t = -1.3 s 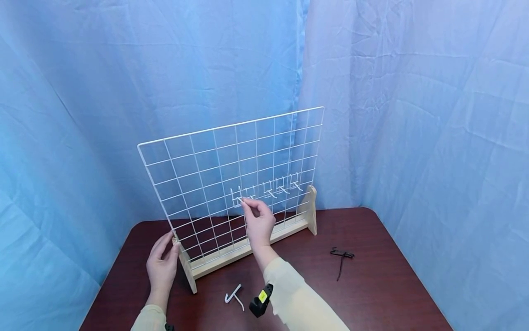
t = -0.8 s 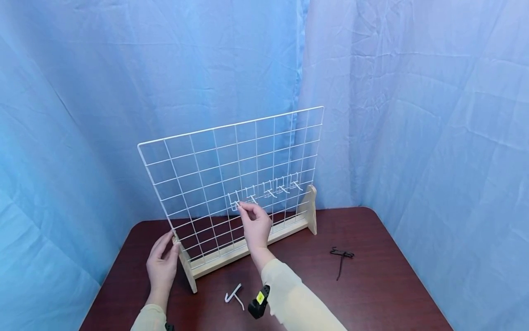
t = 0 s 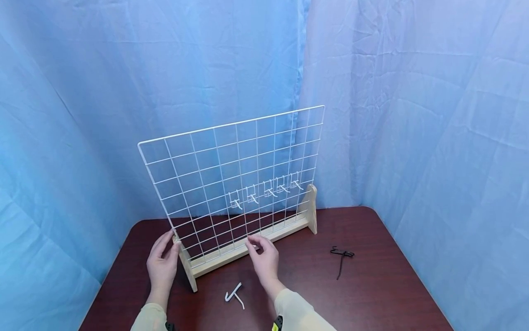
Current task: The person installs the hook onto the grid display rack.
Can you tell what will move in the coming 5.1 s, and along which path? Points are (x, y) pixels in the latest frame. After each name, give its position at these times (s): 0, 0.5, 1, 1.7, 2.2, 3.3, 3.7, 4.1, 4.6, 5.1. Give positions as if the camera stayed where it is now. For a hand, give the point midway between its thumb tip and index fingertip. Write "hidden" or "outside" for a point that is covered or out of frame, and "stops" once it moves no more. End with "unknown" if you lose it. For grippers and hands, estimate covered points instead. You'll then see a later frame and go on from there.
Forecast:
right hand: (252, 239) (252, 257) (250, 276) (248, 287) (246, 293) (245, 295) (248, 292) (249, 289) (250, 283) (251, 279)

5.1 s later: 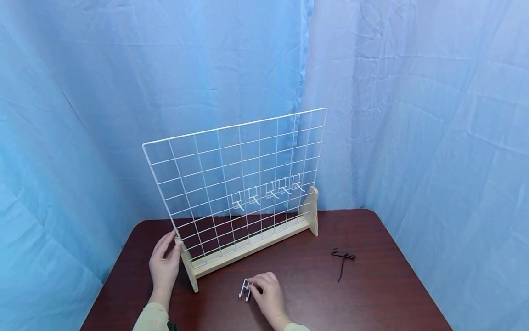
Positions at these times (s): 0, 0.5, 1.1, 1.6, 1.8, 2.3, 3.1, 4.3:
white wire hook: (246, 290) (245, 290) (246, 291) (241, 264) (239, 251) (233, 229) (226, 211) (222, 207)
right hand: (252, 281) (250, 278) (249, 278) (250, 255) (249, 244) (246, 226) (237, 209) (230, 212)

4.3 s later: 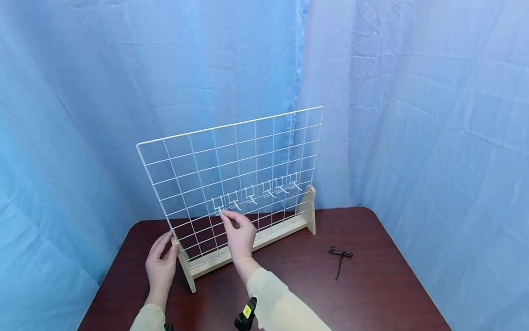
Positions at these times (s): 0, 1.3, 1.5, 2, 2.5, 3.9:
right hand: (227, 212) (257, 244) (263, 247) (283, 253) (306, 257) (341, 264)

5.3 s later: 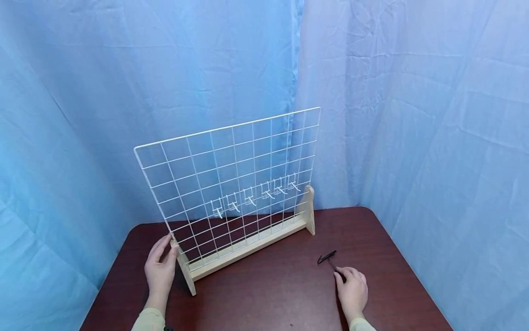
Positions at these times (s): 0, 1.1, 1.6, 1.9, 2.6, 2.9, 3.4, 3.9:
black wire hook: (328, 259) (324, 261) (318, 260) (307, 251) (290, 229) (289, 224) (282, 214) (280, 212)
right hand: (339, 268) (340, 265) (330, 257) (320, 249) (305, 229) (303, 224) (298, 214) (292, 212)

